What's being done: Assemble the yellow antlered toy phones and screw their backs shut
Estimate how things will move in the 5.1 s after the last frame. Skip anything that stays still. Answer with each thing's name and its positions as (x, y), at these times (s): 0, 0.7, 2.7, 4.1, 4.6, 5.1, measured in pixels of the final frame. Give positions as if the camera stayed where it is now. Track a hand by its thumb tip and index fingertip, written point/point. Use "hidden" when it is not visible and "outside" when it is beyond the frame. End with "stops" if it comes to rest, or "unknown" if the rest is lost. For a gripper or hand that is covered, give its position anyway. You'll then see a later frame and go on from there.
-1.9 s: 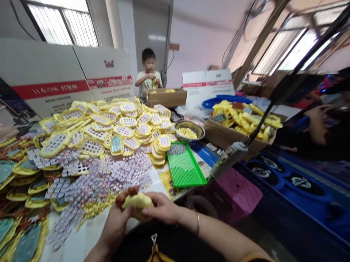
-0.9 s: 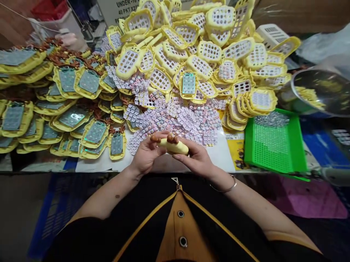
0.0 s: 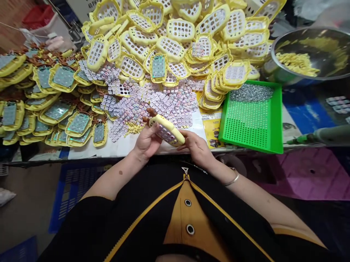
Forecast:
yellow antlered phone back shell with circuit board: (99, 133) (99, 133) (99, 133) (158, 143) (156, 132) (149, 130)
yellow phone front shell with keypad: (236, 73) (236, 73) (236, 73) (236, 73) (232, 72) (194, 93)
right hand: (181, 137)/(170, 136) (163, 139)/(163, 139) (162, 147)/(165, 146) (165, 132)/(166, 130) (236, 84)/(226, 89) (200, 114)/(194, 115)

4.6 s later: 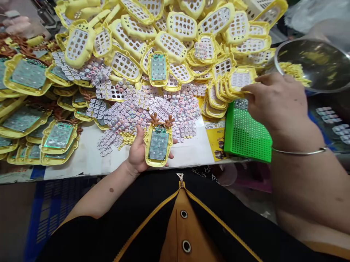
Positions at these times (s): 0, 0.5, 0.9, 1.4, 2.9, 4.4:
yellow antlered phone back shell with circuit board: (159, 144) (149, 143) (140, 150) (145, 148) (153, 140) (166, 160)
yellow phone front shell with keypad: (241, 79) (202, 103) (166, 149) (194, 149) (215, 132) (198, 139)
left hand: (140, 123)/(171, 135) (124, 124)/(162, 126) (111, 132)/(154, 133) (123, 136)/(167, 137) (148, 120)/(161, 125) (164, 141)/(168, 142)
right hand: (247, 93)/(235, 97) (212, 127)/(204, 127) (183, 163)/(175, 166) (194, 142)/(163, 143) (212, 136)/(187, 123) (203, 143)/(181, 129)

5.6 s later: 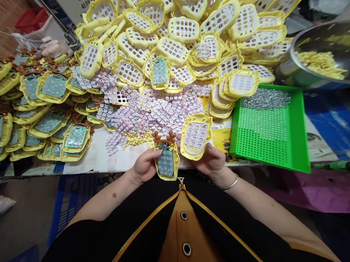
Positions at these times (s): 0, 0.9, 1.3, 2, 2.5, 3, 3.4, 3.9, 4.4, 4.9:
yellow antlered phone back shell with circuit board: (166, 161) (158, 139) (167, 137) (166, 136) (169, 139) (171, 156) (168, 144) (159, 143) (160, 146) (165, 142)
yellow phone front shell with keypad: (196, 136) (170, 139) (173, 138) (172, 137) (175, 141) (177, 155) (173, 143) (161, 145) (163, 144) (166, 142)
left hand: (163, 151)/(170, 153) (156, 131)/(157, 114) (171, 135)/(170, 116) (173, 135)/(166, 116) (175, 141)/(171, 118) (169, 148)/(176, 135) (171, 142)/(171, 134) (155, 136)/(158, 127) (163, 146)/(164, 133) (164, 140)/(163, 130)
right hand: (207, 144)/(183, 131) (167, 153)/(162, 134) (163, 157)/(165, 133) (164, 159)/(166, 135) (165, 162)/(165, 136) (184, 168)/(164, 160) (178, 150)/(166, 141) (187, 123)/(180, 128) (166, 151)/(161, 138) (171, 146)/(166, 136)

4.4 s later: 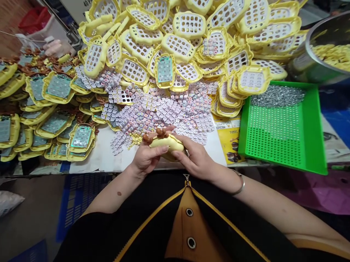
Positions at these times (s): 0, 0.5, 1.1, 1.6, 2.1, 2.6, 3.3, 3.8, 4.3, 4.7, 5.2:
yellow antlered phone back shell with circuit board: (167, 146) (171, 142) (174, 141) (179, 144) (182, 152) (181, 151) (175, 152) (175, 154) (175, 155) (175, 153) (177, 153)
yellow phone front shell with keypad: (170, 143) (173, 142) (173, 140) (178, 142) (182, 149) (181, 148) (174, 150) (175, 153) (175, 153) (175, 152) (177, 151)
left hand: (171, 147)/(170, 133) (171, 140)/(169, 129) (181, 148)/(180, 135) (177, 152)/(183, 144) (176, 156)/(182, 148) (174, 156)/(182, 146) (169, 155)/(172, 147) (172, 158)/(176, 149) (171, 157)/(174, 148) (172, 158)/(173, 153) (168, 157)/(169, 148)
right hand: (173, 151)/(167, 138) (177, 146)/(172, 135) (187, 147)/(189, 125) (178, 146)/(184, 144) (179, 153)/(183, 148) (178, 154)/(181, 150) (178, 153)/(177, 146) (178, 156)/(176, 149) (178, 156)/(178, 150) (177, 156)/(177, 151) (186, 155)/(187, 147)

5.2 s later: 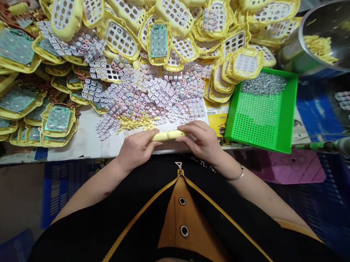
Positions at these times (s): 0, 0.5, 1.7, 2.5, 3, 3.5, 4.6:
yellow antlered phone back shell with circuit board: (168, 136) (143, 106) (146, 106) (218, 124) (216, 119) (215, 126) (218, 126)
yellow phone front shell with keypad: (168, 135) (146, 105) (148, 105) (218, 126) (216, 121) (215, 128) (217, 127)
grey electric screwdriver: (339, 146) hidden hidden hidden outside outside outside
left hand: (159, 141)/(159, 131) (138, 103)/(158, 92) (151, 107)/(160, 78) (229, 124)/(226, 119) (228, 118)/(221, 111) (228, 123)/(224, 119) (230, 124)/(226, 121)
right hand: (177, 138)/(178, 130) (163, 128)/(166, 111) (180, 139)/(183, 101) outside (339, 102)/outside (334, 95)/(344, 84) outside

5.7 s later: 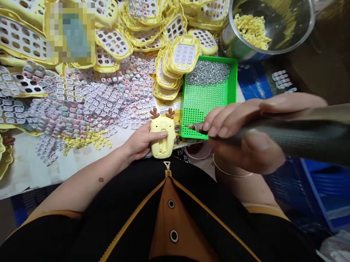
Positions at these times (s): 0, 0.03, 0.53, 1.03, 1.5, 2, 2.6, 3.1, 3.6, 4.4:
grey electric screwdriver: (288, 134) (286, 136) (255, 124) (281, 122) outside (340, 86) hidden (244, 125) hidden (336, 84)

